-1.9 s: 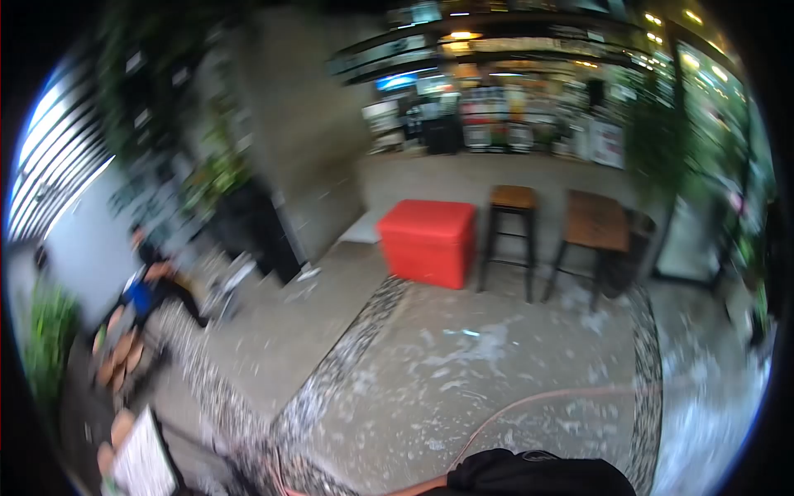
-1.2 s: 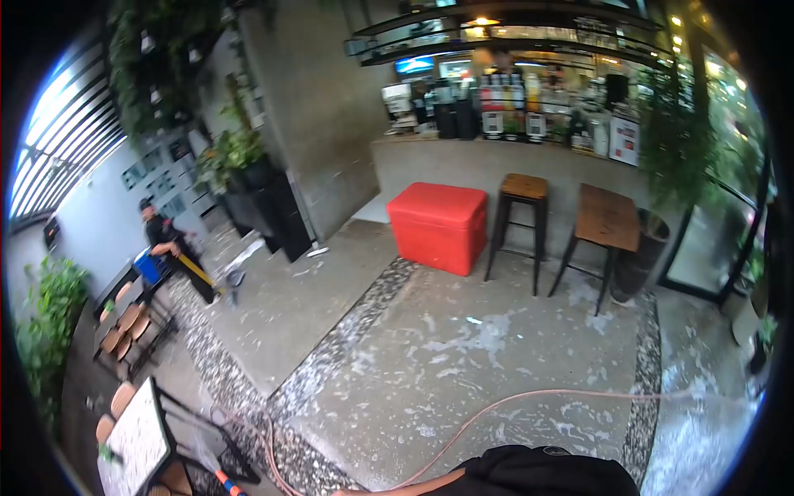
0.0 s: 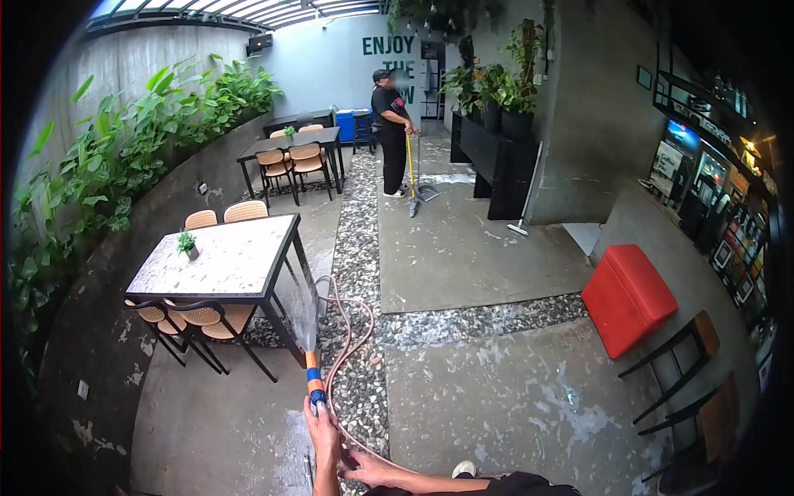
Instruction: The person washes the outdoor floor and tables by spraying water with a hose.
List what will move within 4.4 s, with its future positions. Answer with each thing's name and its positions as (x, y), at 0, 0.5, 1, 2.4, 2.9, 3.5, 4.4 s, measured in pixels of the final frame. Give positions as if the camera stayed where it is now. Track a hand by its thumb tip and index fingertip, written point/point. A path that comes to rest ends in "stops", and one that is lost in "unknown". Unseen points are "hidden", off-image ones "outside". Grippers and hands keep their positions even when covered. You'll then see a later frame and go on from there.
garden hose with orange and blue nozzle: (315, 384) (301, 372) (287, 360) (311, 250) (310, 220) (312, 177) (329, 152)

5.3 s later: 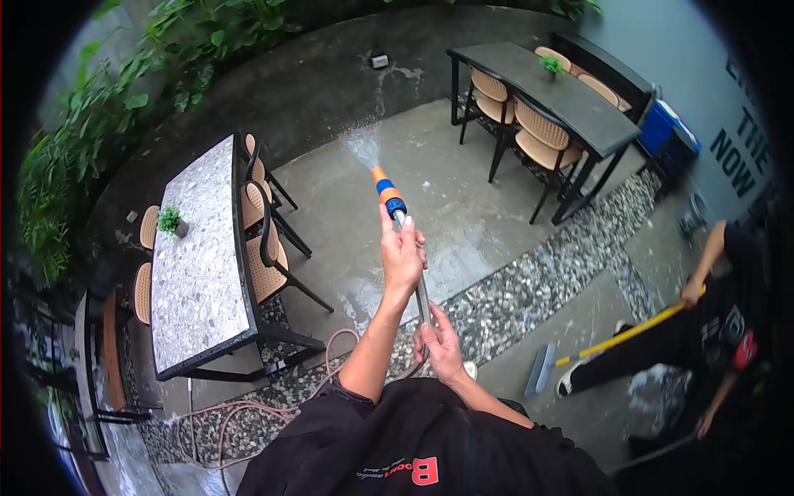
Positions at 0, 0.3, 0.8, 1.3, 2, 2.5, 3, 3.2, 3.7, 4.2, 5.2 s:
garden hose with orange and blue nozzle: (390, 196) (427, 156) (462, 113) (554, 76) (568, 67) (520, 92) (535, 138) (529, 154) (559, 181) (581, 192) (556, 201)
left hand: (407, 221)/(380, 207) (449, 175)/(419, 167) (479, 130)/(460, 121) (543, 92)/(536, 90) (545, 181)/(535, 178) (550, 214)/(544, 217) (559, 250)/(556, 255) (573, 226)/(569, 230) (607, 200)/(602, 215) (627, 204)/(619, 218) (615, 226)/(612, 245)
right hand: (424, 327)/(425, 305) (461, 257)/(455, 239) (479, 142)/(476, 139) (561, 91)/(561, 92) (580, 77)/(578, 77) (540, 93)/(536, 93) (551, 138)/(553, 142) (544, 152)/(545, 155) (566, 176)/(561, 179) (577, 189)/(576, 189) (567, 200)/(565, 203)

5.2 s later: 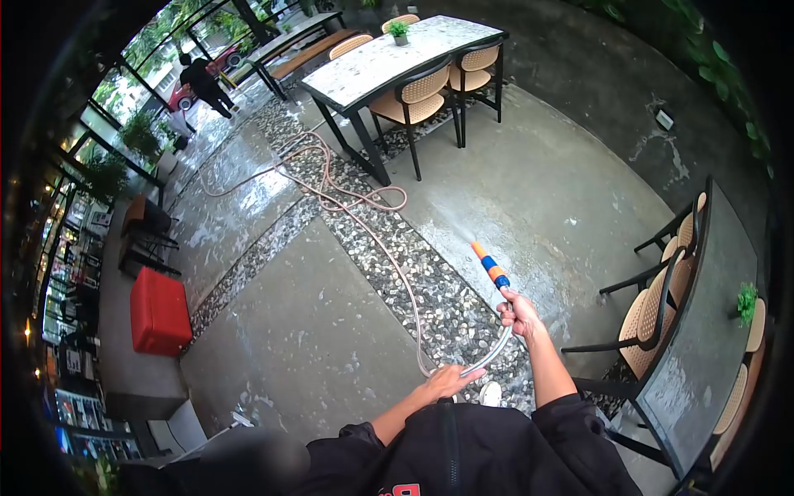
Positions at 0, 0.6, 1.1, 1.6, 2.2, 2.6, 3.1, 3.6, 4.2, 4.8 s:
garden hose with orange and blue nozzle: (493, 268) (468, 275) (578, 400) (573, 417) (570, 375) (573, 368) (574, 356) (374, 305) (527, 288) (548, 317)
left hand: (480, 373)/(463, 380) (440, 368)/(426, 376) (502, 419)/(490, 406) (515, 430)/(502, 421) (489, 419)/(480, 409) (476, 405)/(464, 397) (481, 395)/(473, 389) (485, 392)/(474, 385) (493, 350)/(487, 362) (501, 351)/(485, 362)
right hand: (505, 289)/(505, 292) (476, 287)/(476, 294) (567, 402)/(566, 405) (571, 414)/(565, 416) (571, 365)/(564, 374) (566, 358)/(562, 361) (559, 346)/(554, 351) (562, 335)/(560, 344) (514, 297)/(518, 306) (526, 316)/(527, 324)

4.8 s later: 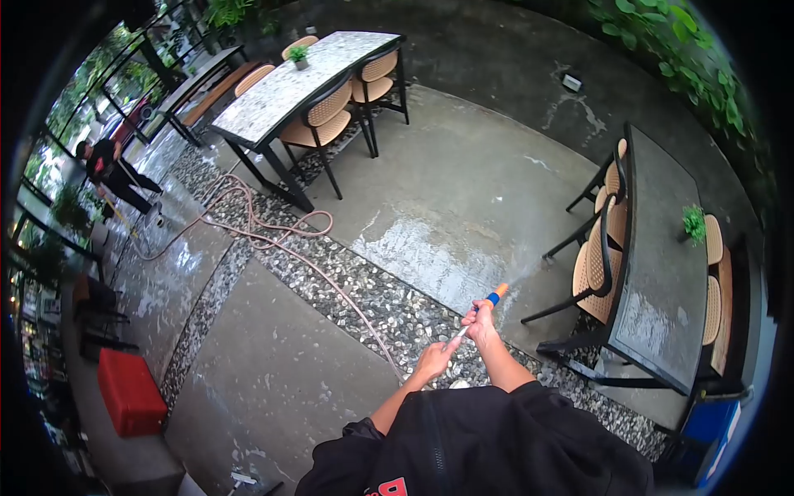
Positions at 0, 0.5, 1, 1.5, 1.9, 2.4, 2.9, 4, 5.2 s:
garden hose with orange and blue nozzle: (494, 296) (484, 292) (481, 298) (480, 299) (480, 283) (486, 221) (503, 197) (549, 150) (573, 128)
left hand: (458, 340)/(447, 354) (459, 344)/(446, 356) (456, 349)/(446, 364) (452, 350)/(441, 366) (455, 335)/(452, 355) (485, 266)/(474, 287) (505, 237)/(495, 257) (521, 161)/(508, 177) (556, 129)/(544, 140)
right hand: (473, 301)/(476, 307) (467, 302)/(471, 308) (464, 309)/(468, 314) (463, 309)/(467, 314) (467, 291)/(474, 300) (473, 228)/(481, 235) (489, 205)/(495, 212) (536, 152)/(534, 159) (562, 129)/(561, 134)

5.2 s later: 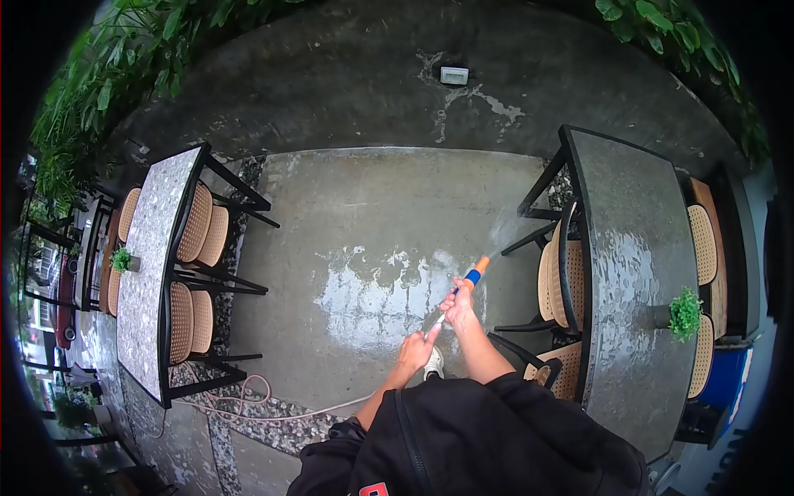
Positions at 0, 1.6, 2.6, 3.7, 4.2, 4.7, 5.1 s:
garden hose with orange and blue nozzle: (474, 274) (396, 266) (327, 288) (302, 286) (321, 295) (347, 300) (331, 297)
left hand: (437, 327)/(423, 341) (392, 329)/(388, 348) (345, 350)/(352, 365) (346, 327)/(362, 340) (356, 332)/(370, 349) (368, 349)/(378, 365) (362, 353)/(373, 368)
right hand: (455, 277)/(454, 291) (389, 272)/(396, 287) (329, 295)/(339, 307) (308, 290)/(324, 294) (329, 310)/(337, 307) (348, 313)/(357, 314) (336, 317)/(346, 315)

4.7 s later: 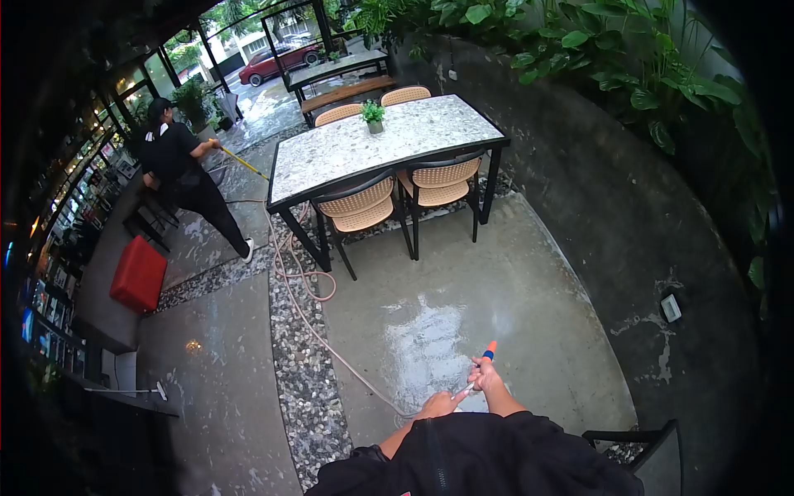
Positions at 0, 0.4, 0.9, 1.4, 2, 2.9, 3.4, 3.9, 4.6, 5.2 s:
garden hose with orange and blue nozzle: (489, 353) (489, 342) (482, 332) (489, 318) (461, 323) (441, 325) (385, 346) (364, 357) (288, 349) (279, 337)
left hand: (466, 393)/(448, 404) (462, 391)/(445, 402) (458, 388)/(442, 400) (471, 377)/(455, 389) (458, 380)/(445, 396) (440, 382)/(430, 398) (403, 399)/(400, 418) (393, 406)/(392, 422) (307, 398)/(310, 394) (271, 376)/(280, 394)
right hand: (472, 357)/(476, 365) (469, 352)/(475, 358) (462, 345)/(468, 351) (471, 334)/(477, 339) (449, 343)/(456, 345) (432, 345)/(439, 346) (388, 366)/(395, 365) (370, 377)/(376, 376) (296, 367)/(300, 366) (283, 355)/(287, 355)

